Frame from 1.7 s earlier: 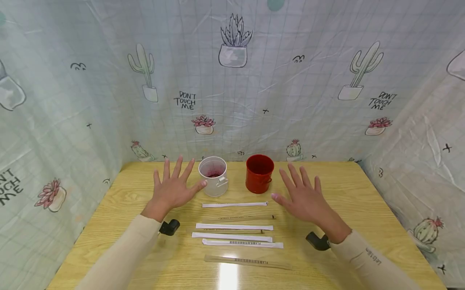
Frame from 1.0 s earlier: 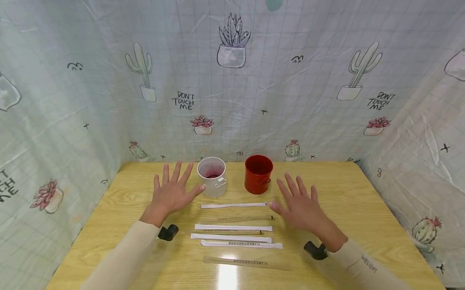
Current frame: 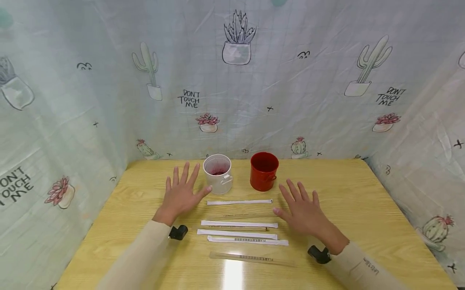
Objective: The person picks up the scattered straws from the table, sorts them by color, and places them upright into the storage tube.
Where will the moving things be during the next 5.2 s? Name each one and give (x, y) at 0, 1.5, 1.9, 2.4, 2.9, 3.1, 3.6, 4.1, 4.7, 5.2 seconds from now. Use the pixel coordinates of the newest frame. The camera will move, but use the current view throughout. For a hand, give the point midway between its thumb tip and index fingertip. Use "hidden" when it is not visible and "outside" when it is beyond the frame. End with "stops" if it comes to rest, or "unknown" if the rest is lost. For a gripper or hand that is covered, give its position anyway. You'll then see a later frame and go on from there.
left hand: (202, 177) (202, 167) (203, 165) (207, 164) stops

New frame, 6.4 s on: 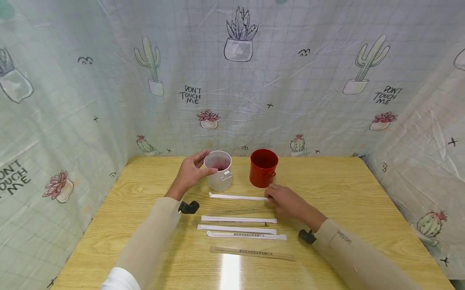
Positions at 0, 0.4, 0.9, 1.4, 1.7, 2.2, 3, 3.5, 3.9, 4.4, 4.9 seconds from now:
white paper-wrapped straw: (240, 197) (237, 192) (235, 185) (230, 176) (228, 172) (223, 161) (212, 146) (202, 142) (210, 141) (203, 163) (203, 164)
right hand: (267, 201) (261, 197) (254, 193) (246, 186) (242, 182) (235, 173) (222, 160) (216, 160) (216, 161) (216, 163) (223, 172)

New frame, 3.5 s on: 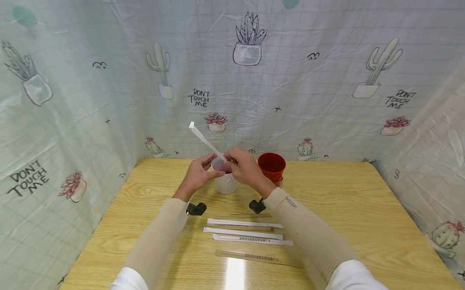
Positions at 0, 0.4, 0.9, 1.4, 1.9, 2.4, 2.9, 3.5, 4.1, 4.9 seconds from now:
white paper-wrapped straw: (210, 145) (217, 144) (211, 166) stops
right hand: (223, 162) (223, 164) (223, 166) (230, 175) (244, 191) (254, 201) (263, 208) (268, 212) (270, 214) (265, 227)

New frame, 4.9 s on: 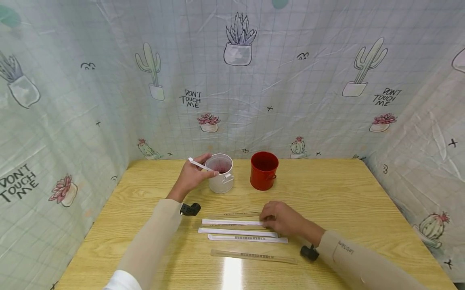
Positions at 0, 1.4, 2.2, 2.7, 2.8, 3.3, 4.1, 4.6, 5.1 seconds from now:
white paper-wrapped straw: (240, 222) (239, 221) (236, 210) (234, 199) (233, 196) (226, 188) (213, 170) (208, 160) (207, 152)
right hand: (259, 225) (260, 223) (259, 211) (253, 201) (251, 200) (243, 192) (228, 179) (221, 170) (215, 167)

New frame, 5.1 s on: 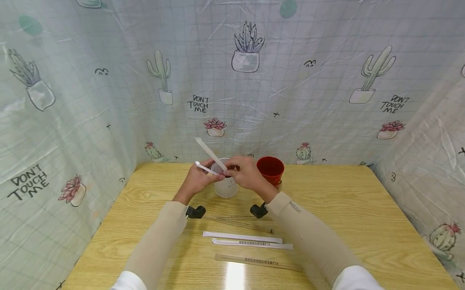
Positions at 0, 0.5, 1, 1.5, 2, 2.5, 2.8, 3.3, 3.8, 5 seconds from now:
white paper-wrapped straw: (213, 155) (212, 160) (210, 170) stops
white paper-wrapped straw: (243, 237) (243, 237) (243, 237) (243, 237) (243, 237) (243, 237) (243, 237) (242, 240) (243, 235) (233, 226)
right hand: (221, 171) (220, 173) (225, 176) (244, 195) (262, 217) (264, 236) (264, 240) (263, 240) (267, 241) (261, 223)

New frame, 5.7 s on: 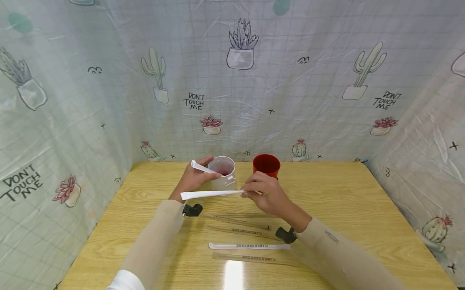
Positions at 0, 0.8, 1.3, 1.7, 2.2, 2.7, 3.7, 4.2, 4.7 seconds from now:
white paper-wrapped straw: (217, 193) (205, 163) (213, 153) (207, 156) (208, 168) stops
white paper-wrapped straw with print: (250, 246) (250, 246) (250, 246) (250, 246) (250, 246) (250, 246) (248, 244) (247, 255) (244, 231)
right hand: (240, 196) (223, 174) (216, 167) (216, 172) (218, 172) (236, 194) (269, 248) (271, 251) (268, 231)

